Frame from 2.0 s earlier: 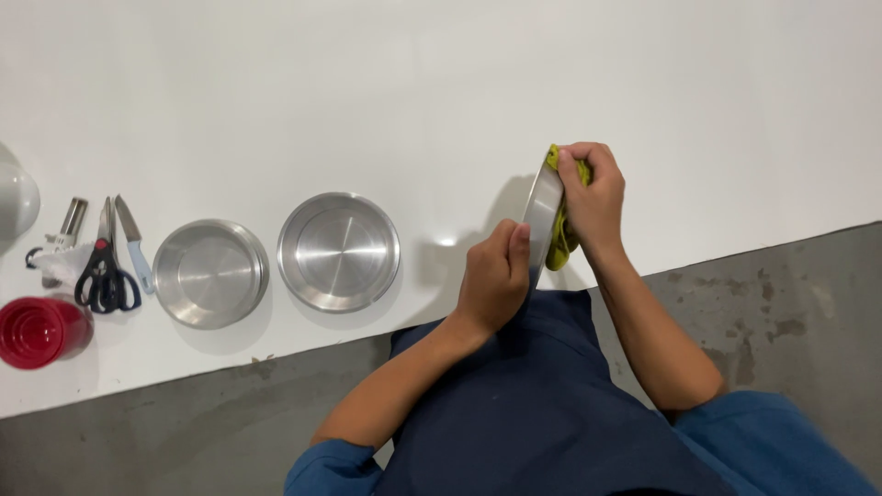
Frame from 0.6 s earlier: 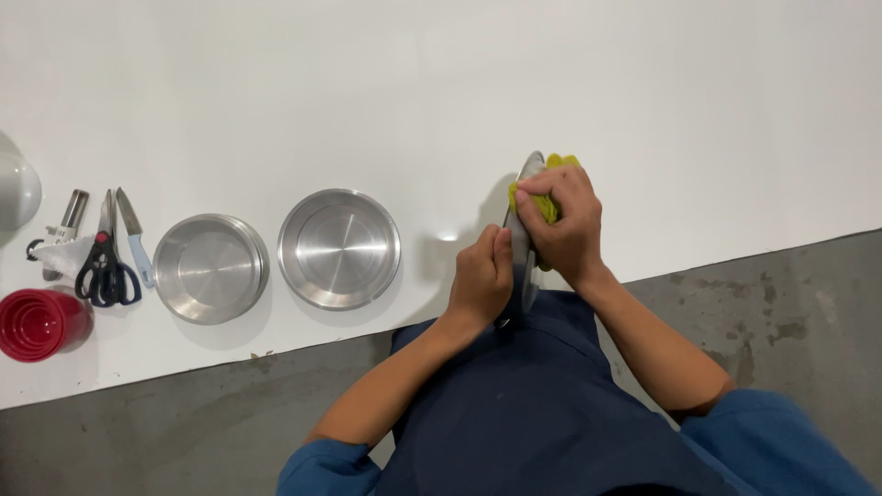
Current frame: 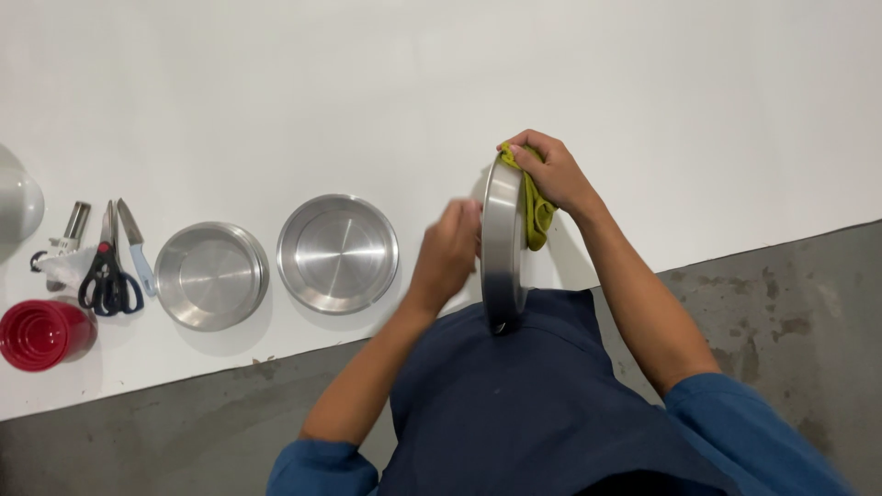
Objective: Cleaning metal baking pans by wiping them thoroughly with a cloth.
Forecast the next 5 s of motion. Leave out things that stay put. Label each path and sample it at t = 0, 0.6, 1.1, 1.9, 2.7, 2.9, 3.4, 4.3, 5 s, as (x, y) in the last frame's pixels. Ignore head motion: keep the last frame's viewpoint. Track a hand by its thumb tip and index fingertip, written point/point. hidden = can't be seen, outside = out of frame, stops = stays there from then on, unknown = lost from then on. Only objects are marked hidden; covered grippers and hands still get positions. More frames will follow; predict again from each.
large round metal baking pan: (504, 242) (502, 215) (515, 199) (525, 226) (497, 230) (500, 238) (508, 203) (517, 166) (515, 169)
yellow-green cloth: (533, 200) (522, 166) (540, 183) (551, 202) (525, 200) (520, 217) (532, 187) (538, 157) (532, 165)
left hand: (477, 201)/(484, 226) (493, 172)/(495, 196) (505, 211)/(498, 236) (518, 271)/(506, 274) (473, 188)/(486, 207) (481, 201)/(487, 219) (492, 192)/(493, 206) (486, 183)/(488, 195) (488, 174)/(487, 189)
right hand: (513, 150)/(501, 154) (510, 158)/(513, 155) (538, 131)/(535, 145) (538, 143)/(538, 154) (485, 207)/(492, 191) (506, 182)/(506, 171) (525, 155)/(529, 155) (549, 97)/(547, 104) (541, 106)/(540, 112)

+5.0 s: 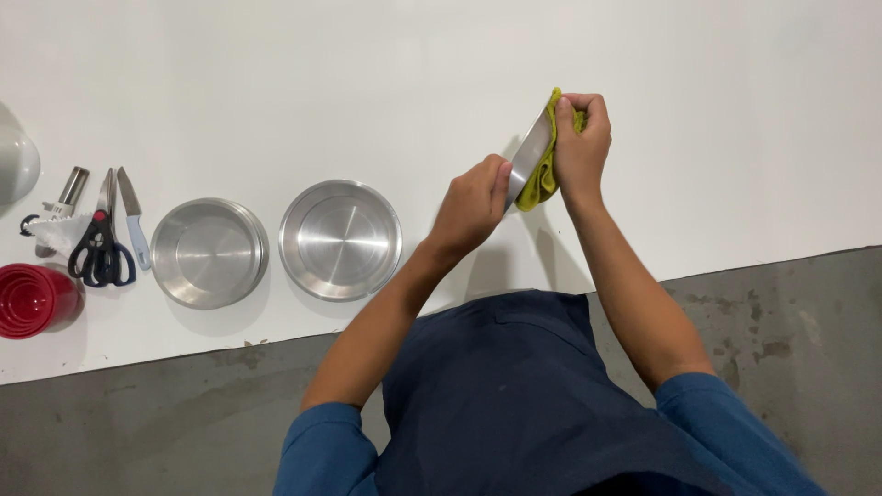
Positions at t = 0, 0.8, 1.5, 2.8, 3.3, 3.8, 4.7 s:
large round metal baking pan: (531, 160) (519, 223) (520, 185) (516, 179) (512, 231) (502, 216) (538, 199)
yellow-green cloth: (547, 158) (553, 195) (546, 169) (547, 166) (542, 201) (523, 187) (563, 182)
left hand: (506, 161)/(503, 177) (497, 202)/(501, 211) (503, 164)/(509, 185) (492, 175)/(493, 198) (498, 183)/(491, 215) (496, 162)/(495, 186) (518, 207)/(518, 221)
right hand: (561, 99)/(559, 106) (544, 140)/(543, 148) (548, 117)/(554, 124) (556, 107)/(556, 109) (523, 150)/(524, 151) (503, 173)/(509, 171) (570, 120)/(564, 128)

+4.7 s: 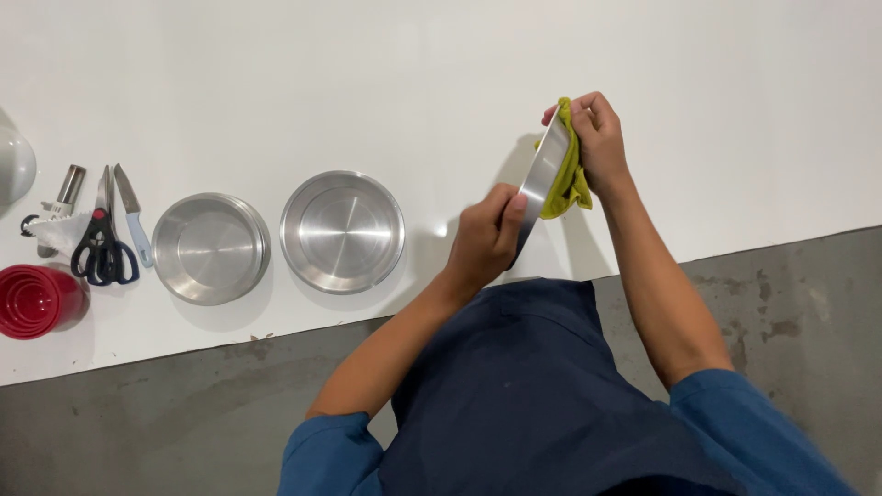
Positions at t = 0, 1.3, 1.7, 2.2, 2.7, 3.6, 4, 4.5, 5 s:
large round metal baking pan: (542, 187) (523, 160) (477, 128) (493, 146) (481, 132) (474, 136) (488, 148) (504, 106) (499, 112)
yellow-green cloth: (566, 168) (565, 152) (527, 183) (533, 124) (516, 133) (515, 158) (505, 128) (520, 174) (542, 190)
left hand: (520, 197)/(521, 211) (479, 148)/(502, 169) (394, 125)/(437, 126) (421, 135)/(456, 161) (410, 120)/(447, 150) (407, 108)/(450, 131) (455, 122)/(480, 158) (455, 121)/(482, 148) (529, 177)/(496, 178)
right hand: (573, 104)/(567, 112) (580, 76)/(566, 99) (540, 165)/(551, 134) (535, 83)/(544, 57) (486, 113)/(484, 62) (525, 142)/(532, 110) (497, 111)/(485, 78) (549, 110)/(534, 127) (607, 104)/(524, 136)

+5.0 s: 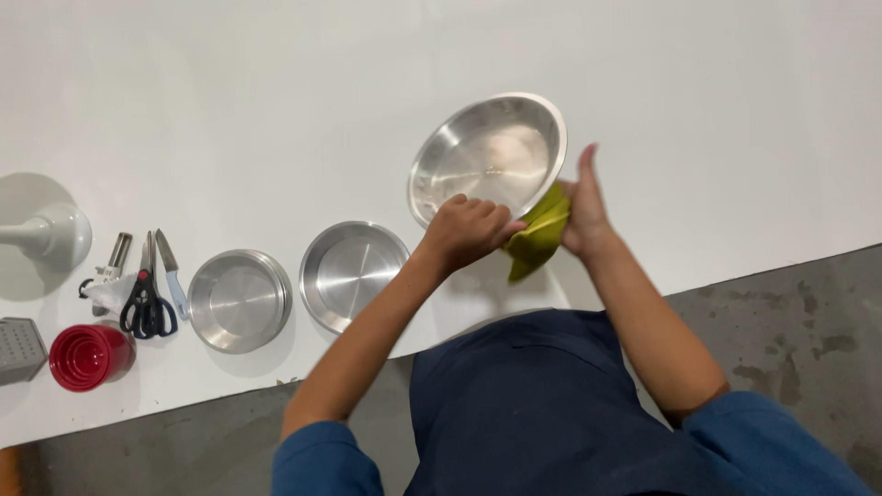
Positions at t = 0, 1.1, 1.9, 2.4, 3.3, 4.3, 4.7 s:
large round metal baking pan: (488, 163) (511, 191) (495, 193) (509, 203) (480, 185) (461, 186) (475, 195)
yellow-green cloth: (539, 229) (495, 228) (542, 216) (485, 152) (492, 255) (595, 155) (563, 206)
left hand: (521, 221)/(491, 222) (447, 208)/(463, 189) (444, 207)/(439, 181) (461, 213)/(454, 188) (413, 205)/(425, 191) (373, 215)/(403, 196) (415, 242)/(408, 213)
right hand: (593, 146)/(518, 178) (500, 252)/(489, 212) (536, 220)/(547, 212) (477, 165)/(483, 149) (491, 264)/(491, 241) (597, 137)/(618, 122) (601, 159)/(570, 181)

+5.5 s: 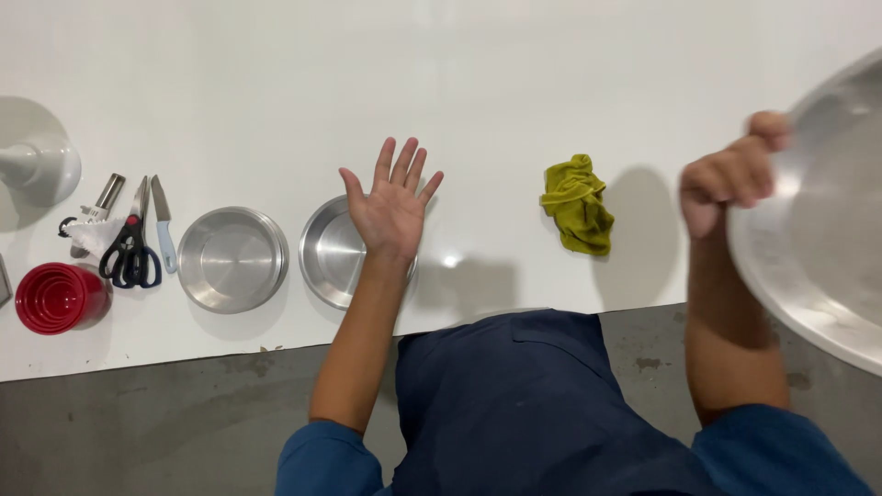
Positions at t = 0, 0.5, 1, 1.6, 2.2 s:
large round metal baking pan: (848, 214) (795, 177) (592, 164) (607, 183) (627, 199)
left hand: (338, 170)/(393, 139) (363, 162)/(394, 132) (362, 163)/(395, 136) (375, 172)/(409, 149) (432, 164)/(462, 143)
right hand: (800, 154)/(780, 151) (792, 149)/(777, 180) (716, 138)/(675, 145) (711, 143)/(676, 165) (722, 161)/(691, 173)

